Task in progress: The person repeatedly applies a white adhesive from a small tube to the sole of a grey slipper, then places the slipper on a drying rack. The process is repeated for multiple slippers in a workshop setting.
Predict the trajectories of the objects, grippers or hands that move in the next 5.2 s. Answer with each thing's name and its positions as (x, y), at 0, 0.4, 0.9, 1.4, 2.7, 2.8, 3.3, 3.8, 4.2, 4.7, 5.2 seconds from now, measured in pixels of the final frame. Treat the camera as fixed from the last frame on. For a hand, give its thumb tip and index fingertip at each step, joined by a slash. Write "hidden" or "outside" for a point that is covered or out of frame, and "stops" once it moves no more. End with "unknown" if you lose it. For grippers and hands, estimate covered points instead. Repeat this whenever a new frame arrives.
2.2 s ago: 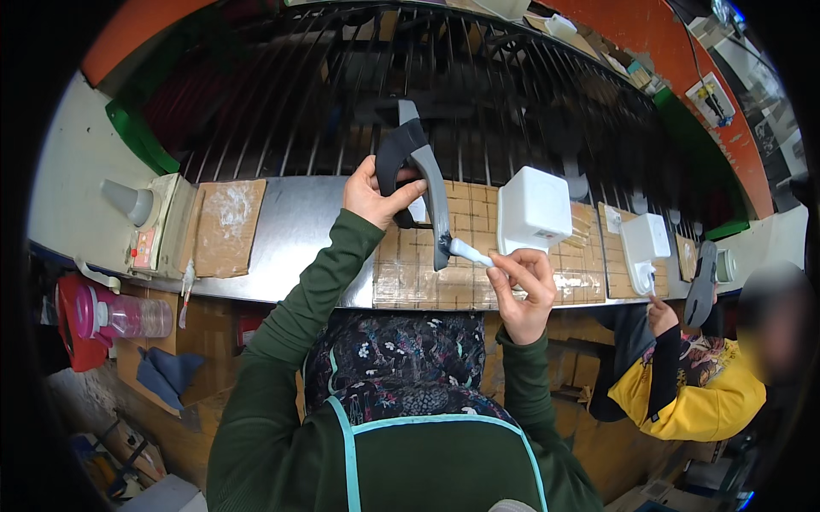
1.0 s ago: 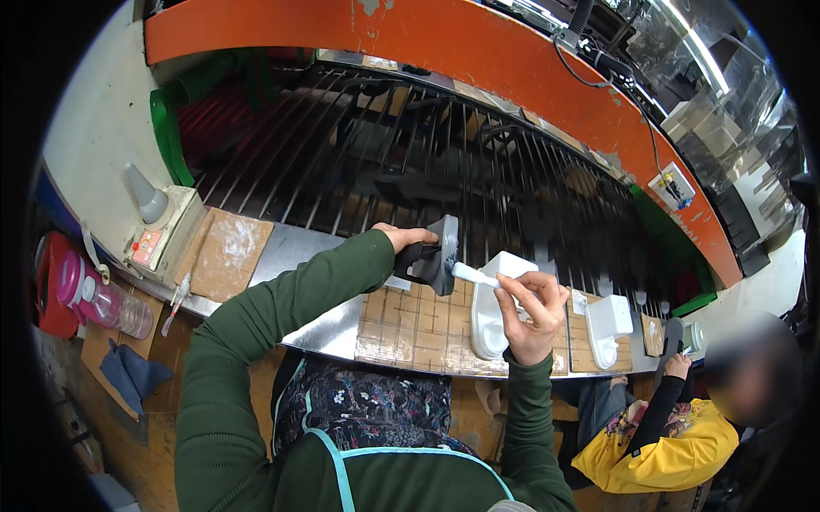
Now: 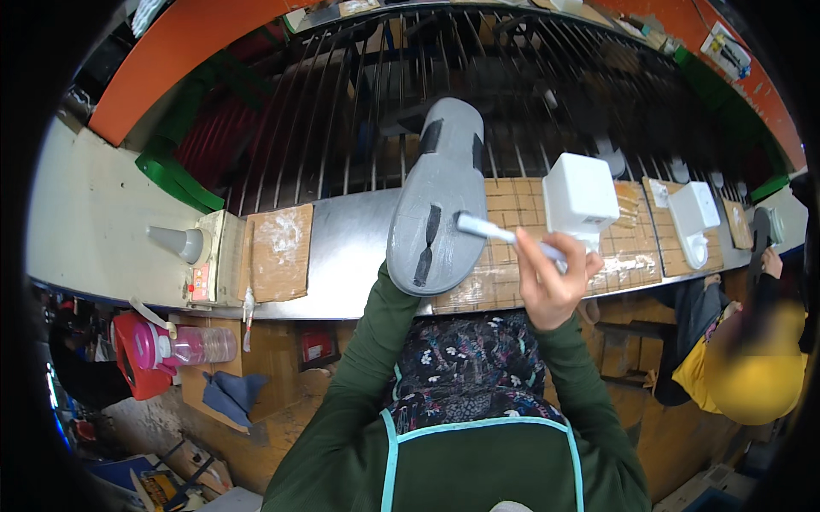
light blue toothbrush: (510, 237) (510, 229) (476, 242) (473, 225) (542, 278) (540, 278) (535, 279) (534, 274) (567, 286) (597, 296) (553, 275)
grey slipper with black strap: (439, 195) (442, 206) (439, 218) (426, 230) (314, 134) (313, 137) stops
grey slipper with black strap: (435, 110) (435, 110) (435, 110) (435, 110) (435, 110) (435, 110) (435, 110) (427, 111) (446, 260) (442, 240) (432, 238)
left hand: (424, 229)/(427, 189) (419, 216)/(439, 202) (406, 213)/(442, 208) (389, 242)/(419, 233) (321, 139)/(318, 144) (324, 139)/(320, 144) (372, 118)/(363, 118) (402, 120)/(389, 108) (401, 304)/(428, 288) (450, 278)/(441, 258) (386, 241)/(417, 232)
right hand: (514, 250)/(519, 228) (516, 247)/(519, 228) (485, 256)/(488, 239) (494, 230)/(490, 213) (540, 286)/(525, 284) (539, 287)/(526, 284) (538, 285)/(523, 288) (537, 278)/(525, 277) (570, 292)/(558, 289) (602, 300)/(592, 288) (557, 274)/(541, 274)

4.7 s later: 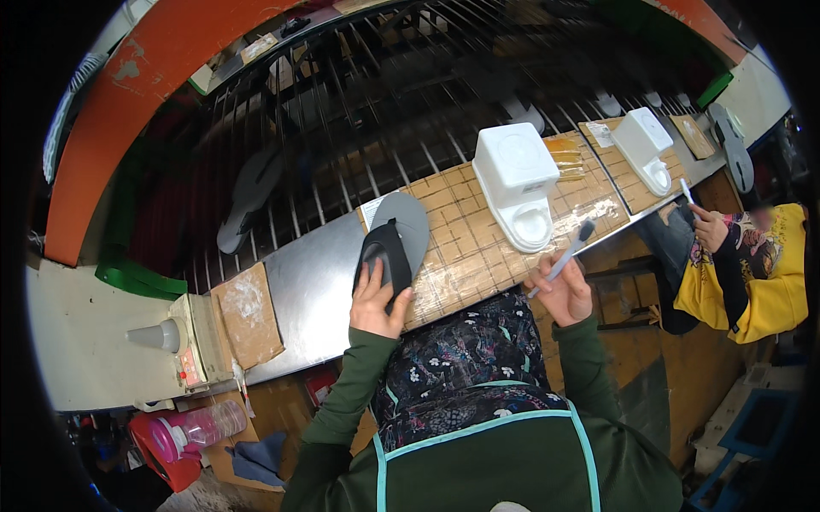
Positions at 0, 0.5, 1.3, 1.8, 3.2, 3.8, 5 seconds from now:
light blue toothbrush: (561, 262) (511, 254) (511, 256) (513, 254) (464, 260) (474, 216) (560, 251)
grey slipper with black strap: (391, 256) (377, 260) (344, 249) (332, 240) (359, 241) (358, 244) (402, 245)
left hand: (410, 291)/(395, 274) (335, 277)/(361, 259) (319, 272)/(333, 248) (305, 253)/(315, 232) (329, 264)/(340, 245) (342, 275)/(336, 275) (364, 235)/(373, 234)
right hand: (568, 264)/(554, 256) (515, 252)/(498, 258) (517, 251)/(501, 258) (518, 250)/(503, 258) (453, 256)/(460, 260) (465, 194)/(459, 200) (559, 262)/(552, 258)

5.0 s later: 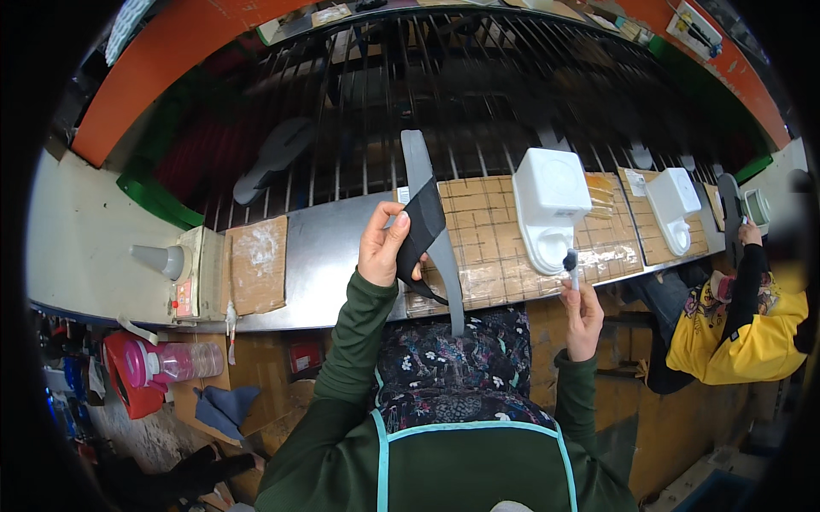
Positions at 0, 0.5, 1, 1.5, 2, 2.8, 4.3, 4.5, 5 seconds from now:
light blue toothbrush: (574, 280) (586, 279) (583, 264) (567, 272) (499, 267) (520, 252) (521, 270) stops
grey slipper with black strap: (433, 233) (442, 250) (435, 262) (456, 263) (457, 265) (461, 268) stops
left hand: (401, 214)/(409, 216) (416, 238)/(420, 223) (400, 239)/(409, 243) (426, 236)/(438, 237) (429, 245)/(437, 250) (440, 248)/(447, 259) (444, 240)/(453, 245) stops
right hand: (570, 290)/(565, 284) (587, 285)/(589, 280) (581, 268)/(583, 260) (571, 275)/(562, 273) (501, 278)/(506, 261) (518, 263)/(524, 243) (520, 277)/(524, 258) stops

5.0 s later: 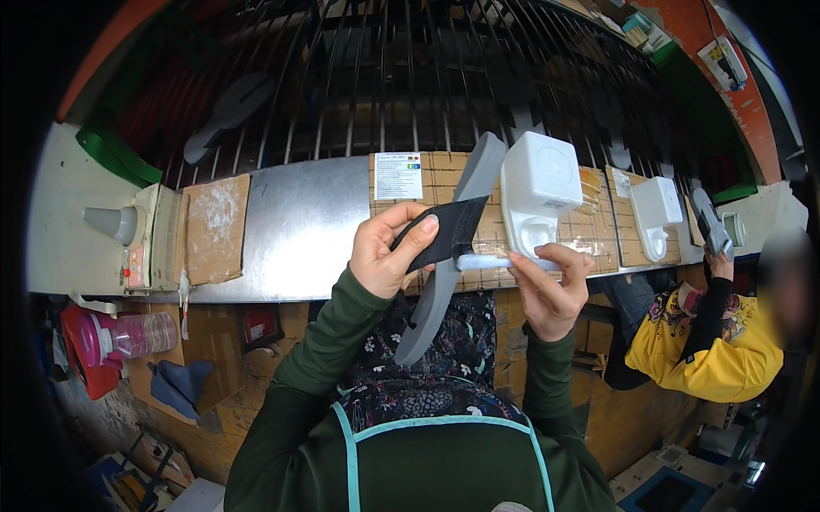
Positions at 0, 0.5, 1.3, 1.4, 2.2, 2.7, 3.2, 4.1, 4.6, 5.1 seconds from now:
light blue toothbrush: (509, 262) (517, 255) (517, 267) (517, 266) (517, 257) (512, 272) (507, 241) (512, 215) (555, 279) (516, 273)
grey slipper with black strap: (448, 250) (455, 251) (455, 259) (455, 259) (456, 254) (456, 255) (455, 247) (452, 241) (372, 104) (306, 82)
left hand: (432, 221)/(440, 227) (435, 222)/(444, 230) (437, 227)/(445, 233) (437, 228)/(445, 234) (439, 227)/(446, 231) (436, 223)/(443, 229) (408, 206)/(424, 214) (413, 217)/(419, 221) (324, 133)/(331, 124) (308, 100)/(300, 102)
right hand: (509, 270)/(514, 253) (518, 263)/(525, 245) (518, 272)/(523, 252) (518, 272)/(524, 253) (521, 266)/(526, 249) (515, 277)/(518, 257) (504, 251)/(507, 236) (512, 225)/(519, 211) (555, 285)/(549, 279) (518, 278)/(511, 277)

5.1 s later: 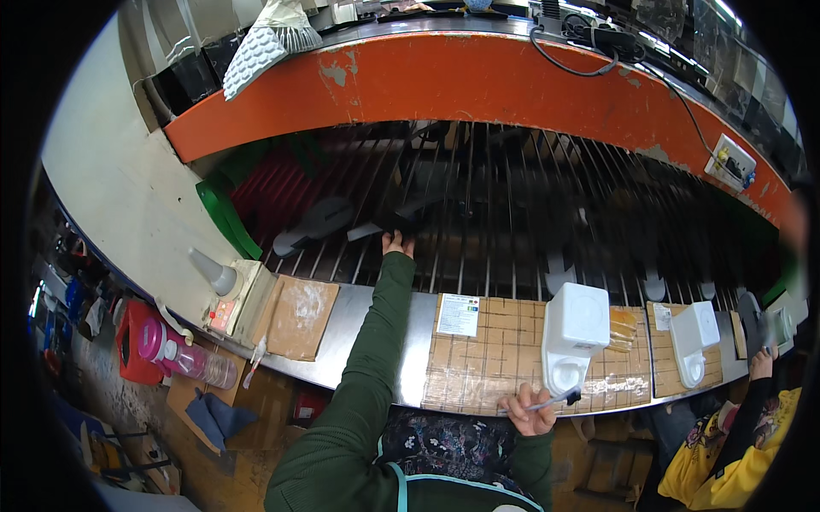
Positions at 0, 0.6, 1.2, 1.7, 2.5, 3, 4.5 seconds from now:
light blue toothbrush: (545, 403) (542, 411) (537, 415) (534, 414) (587, 400) (590, 394) (509, 374)
grey slipper with black strap: (556, 250) (556, 250) (556, 250) (549, 238) (435, 360) (457, 343) (479, 363)
left hand: (395, 231)/(389, 231) (399, 250)/(398, 250) (528, 272)/(518, 292) (520, 250)/(524, 254) (374, 409)/(385, 388) (443, 384)/(440, 349) (441, 389)/(480, 367)
right hand: (546, 407)/(540, 407) (542, 415)/(533, 411) (536, 421)/(525, 417) (534, 422)/(523, 417) (588, 407)/(592, 403) (588, 392)/(590, 391) (511, 381)/(516, 366)

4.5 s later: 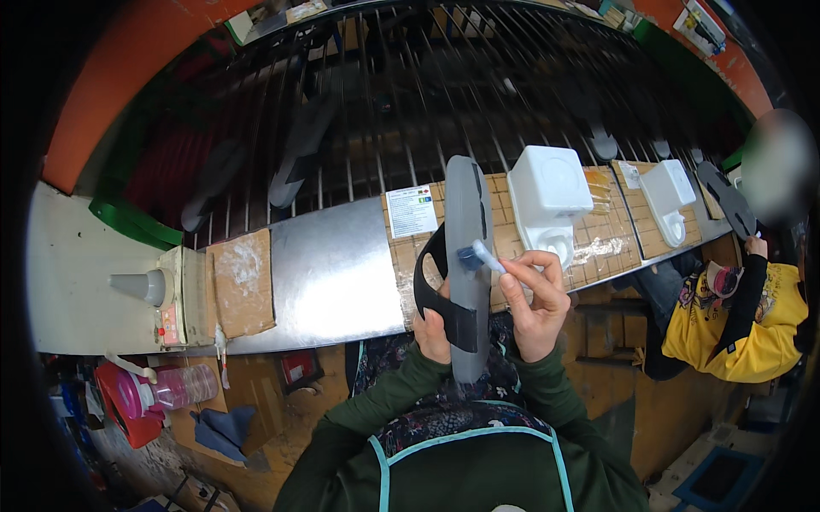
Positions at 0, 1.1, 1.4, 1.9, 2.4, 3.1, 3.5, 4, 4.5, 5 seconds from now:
light blue toothbrush: (497, 268) (537, 211) (541, 224) (553, 198) (557, 217) (549, 228) (543, 228) (534, 232) (536, 226) (548, 216)
grey slipper with black strap: (464, 269) (470, 275) (469, 278) (477, 276) (479, 279) (471, 279) (469, 277) (466, 269) (469, 267) (467, 276)
left hand: (423, 309)/(455, 266) (438, 336)/(462, 292) (439, 334)/(463, 290) (442, 328)/(466, 288) (443, 329)/(467, 290) (442, 305)/(466, 272) (439, 294)/(461, 260) (436, 271)/(459, 246) (432, 268)/(462, 243) (433, 277)/(459, 251)
right hand: (502, 276)/(503, 257) (539, 217)/(539, 200) (536, 230)/(538, 213) (552, 207)/(554, 190) (550, 226)/(553, 207) (542, 235)/(545, 215) (539, 236)/(540, 216) (532, 240)/(533, 222) (533, 235)/(535, 215) (546, 225)/(548, 206)

